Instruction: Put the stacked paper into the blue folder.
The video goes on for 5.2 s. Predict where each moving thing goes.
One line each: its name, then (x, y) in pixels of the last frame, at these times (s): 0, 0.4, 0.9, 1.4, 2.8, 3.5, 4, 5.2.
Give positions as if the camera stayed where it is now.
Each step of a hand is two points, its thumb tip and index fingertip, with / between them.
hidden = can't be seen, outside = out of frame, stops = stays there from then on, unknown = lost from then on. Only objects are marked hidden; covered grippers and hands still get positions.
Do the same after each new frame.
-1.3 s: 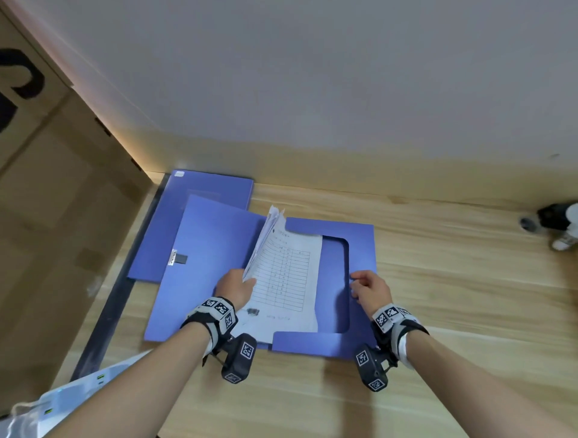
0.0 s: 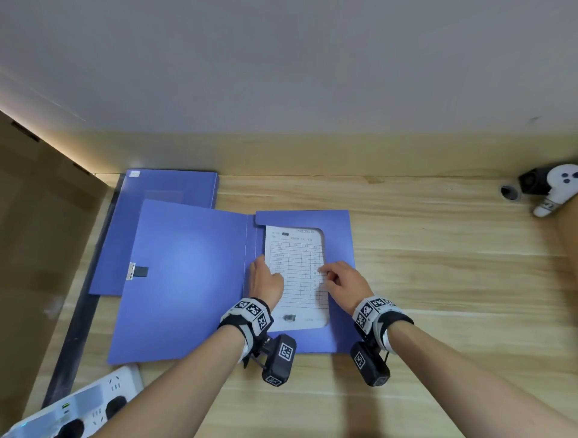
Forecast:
blue box folder: (303, 281) (303, 281) (303, 281) (282, 280) (314, 275) (314, 277) (311, 276) (175, 229)
left hand: (274, 277)/(272, 261) (281, 286)/(264, 269) (284, 318)/(282, 318) (169, 294)/(146, 278) (344, 294)/(326, 261) (290, 303)/(263, 279) (285, 285)/(268, 276) (113, 229)/(100, 218)
right hand: (330, 279)/(319, 270) (330, 280)/(320, 273) (333, 287)/(322, 279) (337, 294)/(330, 283) (371, 265)/(360, 272) (363, 283)/(367, 291) (353, 283)/(359, 280) (186, 239)/(203, 231)

